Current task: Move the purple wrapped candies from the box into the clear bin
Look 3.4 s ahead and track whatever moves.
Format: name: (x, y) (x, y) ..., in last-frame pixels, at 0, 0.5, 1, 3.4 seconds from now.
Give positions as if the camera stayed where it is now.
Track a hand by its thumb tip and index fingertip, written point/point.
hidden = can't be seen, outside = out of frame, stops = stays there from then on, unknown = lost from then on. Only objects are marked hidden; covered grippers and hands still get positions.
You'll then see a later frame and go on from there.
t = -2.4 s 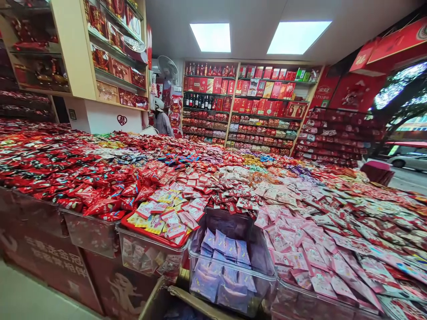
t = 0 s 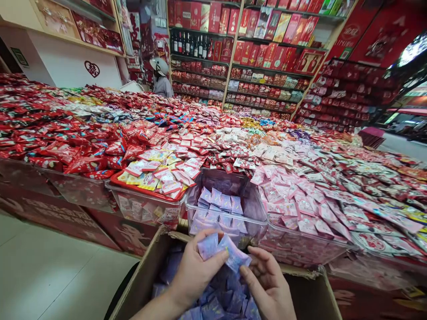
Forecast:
purple wrapped candy: (208, 246) (206, 263) hidden (218, 260)
left hand: (228, 249)/(222, 234) (225, 263)/(227, 250) unknown

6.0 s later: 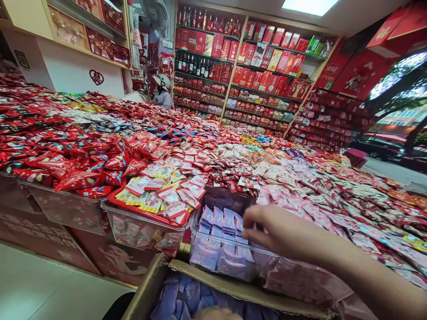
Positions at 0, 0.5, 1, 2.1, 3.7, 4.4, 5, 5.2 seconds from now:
purple wrapped candy: hidden hidden hidden outside hidden (216, 231) hidden hidden

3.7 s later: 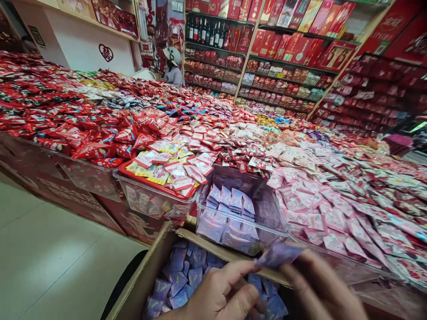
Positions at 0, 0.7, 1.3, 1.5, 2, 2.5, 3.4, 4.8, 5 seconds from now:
left hand: (257, 292)/(265, 275) outside outside outside outside outside outside unknown

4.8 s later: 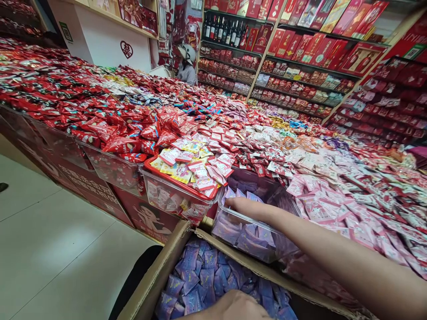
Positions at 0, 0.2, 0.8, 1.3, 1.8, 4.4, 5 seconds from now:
purple wrapped candy: hidden hidden hidden hidden hidden (274, 192) (257, 174)
purple wrapped candy: hidden hidden hidden hidden hidden (281, 162) (244, 155)
right hand: (232, 219)/(226, 216) (233, 218)/(228, 220) (227, 232)/(225, 227) (231, 227)/(227, 226) (235, 227)/(229, 227) unknown

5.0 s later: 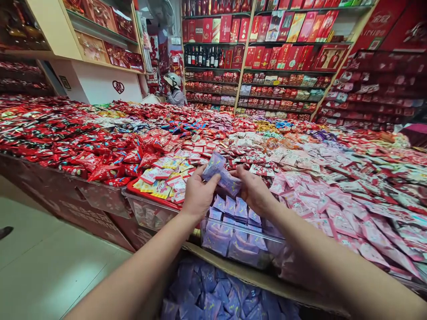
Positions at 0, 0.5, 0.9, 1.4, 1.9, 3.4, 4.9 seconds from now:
purple wrapped candy: (229, 182) (228, 182) (234, 182) (226, 212) (227, 220) hidden hidden
purple wrapped candy: (213, 166) (213, 166) (213, 168) (212, 171) (214, 174) (218, 175) (218, 174)
left hand: (223, 174)/(219, 166) (222, 174)/(217, 164) (217, 173)/(212, 166) (216, 177)/(212, 170) (219, 180)/(217, 172) (222, 181)/(220, 174) (221, 183)/(220, 175)
right hand: (236, 168)/(227, 176) (230, 178)/(228, 179) (234, 179)/(237, 172) (230, 216)/(230, 209) (231, 226)/(227, 219) (225, 230)/(219, 229) unknown

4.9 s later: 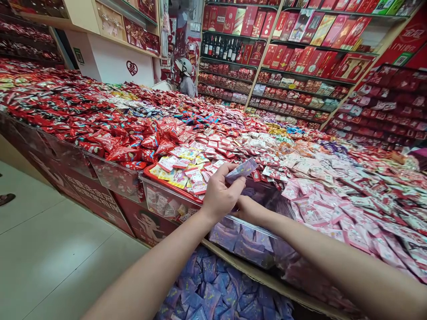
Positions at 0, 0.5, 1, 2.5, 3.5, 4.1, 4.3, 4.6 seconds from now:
purple wrapped candy: (242, 170) (243, 170) (243, 171) (252, 172) hidden hidden hidden hidden
left hand: (244, 178)/(243, 171) (245, 178)/(244, 172) (246, 179)/(245, 171) (255, 179)/(251, 169) (249, 185)/(251, 178) (249, 184)/(251, 182) stops

